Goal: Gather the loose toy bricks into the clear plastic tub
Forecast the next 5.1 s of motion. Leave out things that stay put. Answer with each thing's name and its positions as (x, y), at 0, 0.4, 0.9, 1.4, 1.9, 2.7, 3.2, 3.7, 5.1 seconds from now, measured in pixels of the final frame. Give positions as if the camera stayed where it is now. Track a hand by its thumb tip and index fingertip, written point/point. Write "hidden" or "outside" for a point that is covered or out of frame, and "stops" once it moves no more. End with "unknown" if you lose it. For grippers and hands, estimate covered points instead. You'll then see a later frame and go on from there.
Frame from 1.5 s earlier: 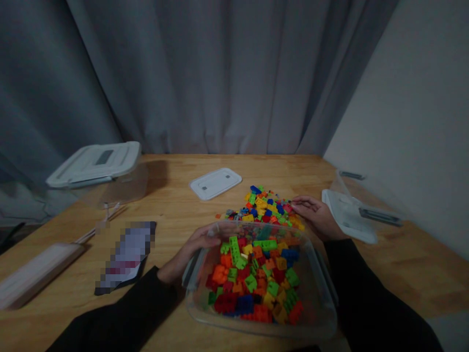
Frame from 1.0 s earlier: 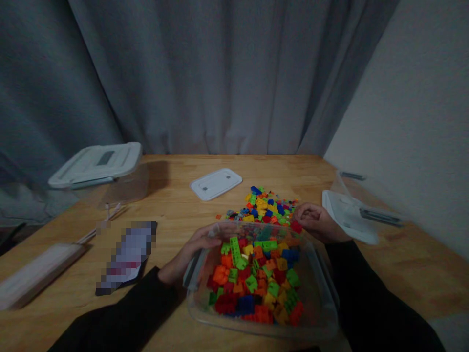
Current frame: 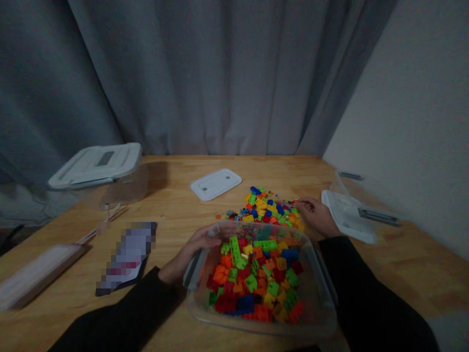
right hand: (298, 204)/(297, 203) (298, 210)/(296, 208) (297, 212)/(295, 206) (298, 214)/(295, 208) (298, 215)/(295, 208) (296, 216)/(292, 208) (295, 216)/(291, 209) (296, 217)/(290, 210) (294, 210)/(292, 203)

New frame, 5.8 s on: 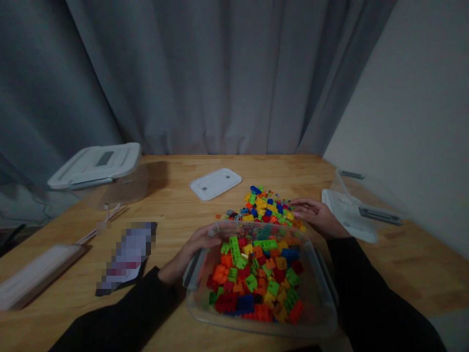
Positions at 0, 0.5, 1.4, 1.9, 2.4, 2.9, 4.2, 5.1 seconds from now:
small yellow toy brick: (289, 216) (296, 231) (290, 243) stops
long blue toy brick: (255, 190) (255, 190) (255, 190) (255, 190) (255, 190) (256, 190) (252, 188) (248, 231)
left hand: (219, 243)/(236, 225) (220, 243)/(236, 226) (220, 243)/(237, 226) (223, 245)/(238, 225) (241, 191)/(245, 184) (254, 191)/(256, 185) (250, 189)/(250, 186) (248, 233)/(243, 230)
right hand: (295, 215)/(292, 204) (302, 231)/(297, 217) (298, 227)/(285, 217) (286, 236)/(260, 229) (287, 232)/(264, 228) (291, 232)/(269, 229) unknown

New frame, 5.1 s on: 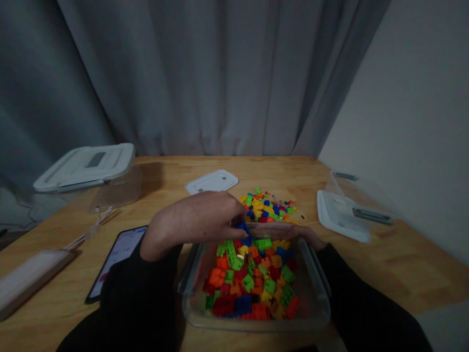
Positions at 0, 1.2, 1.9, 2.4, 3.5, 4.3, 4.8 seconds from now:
long blue toy brick: (244, 233) (255, 257) (253, 275) (252, 269) stops
left hand: (244, 235)/(240, 232) (249, 264)/(251, 259) (251, 265)/(262, 281) (264, 254)/(278, 260) (247, 202)/(247, 197) (242, 205)/(242, 200) (241, 202)/(240, 197)

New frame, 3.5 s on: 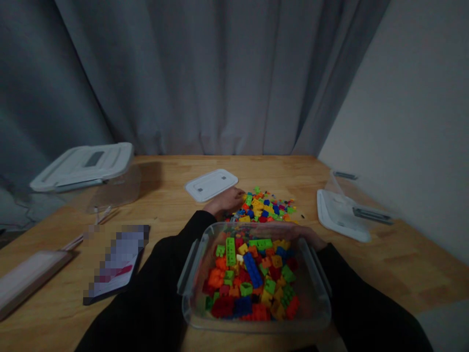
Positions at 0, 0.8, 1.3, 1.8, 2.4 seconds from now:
long yellow toy brick: (244, 198) (243, 199) (243, 199) (249, 190) (264, 208)
left hand: (247, 201)/(247, 197) (242, 205)/(242, 199) (241, 202)/(240, 197) (250, 192)/(253, 188) (269, 216)/(268, 214)

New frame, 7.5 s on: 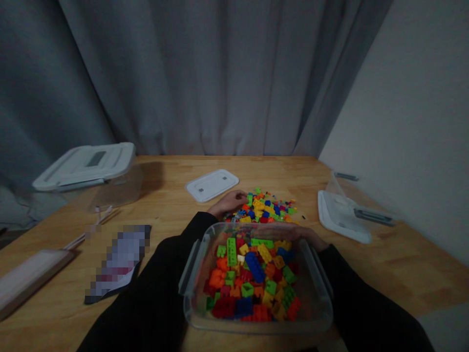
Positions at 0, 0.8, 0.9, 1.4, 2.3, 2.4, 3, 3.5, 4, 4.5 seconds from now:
long lime green toy brick: (250, 199) (250, 199) (250, 199) (250, 201) (247, 194) (247, 193) (253, 182) (246, 246) (231, 296) (230, 296)

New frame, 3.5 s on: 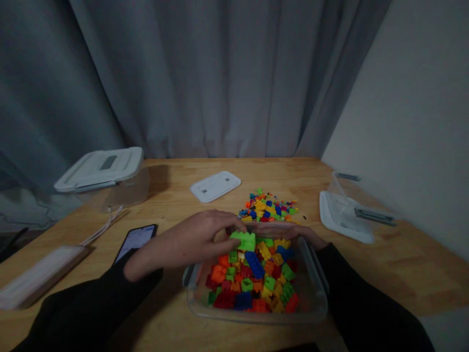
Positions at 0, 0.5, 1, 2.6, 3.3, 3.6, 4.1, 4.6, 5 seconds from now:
long lime green toy brick: (243, 241) (229, 286) (229, 287) (232, 278) stops
left hand: (239, 242)/(248, 235) (222, 290)/(236, 286) (218, 293)/(239, 283) (215, 243)/(225, 221) (212, 244)/(222, 222) (211, 244)/(223, 224) (212, 243)/(224, 224) (211, 244)/(223, 225) (210, 243)/(220, 226)
right hand: (283, 236)/(258, 229) (276, 234)/(256, 230) (280, 233)/(256, 231) (259, 191)/(255, 183) (266, 195)/(259, 189) (270, 194)/(264, 189) (272, 197)/(268, 194) stops

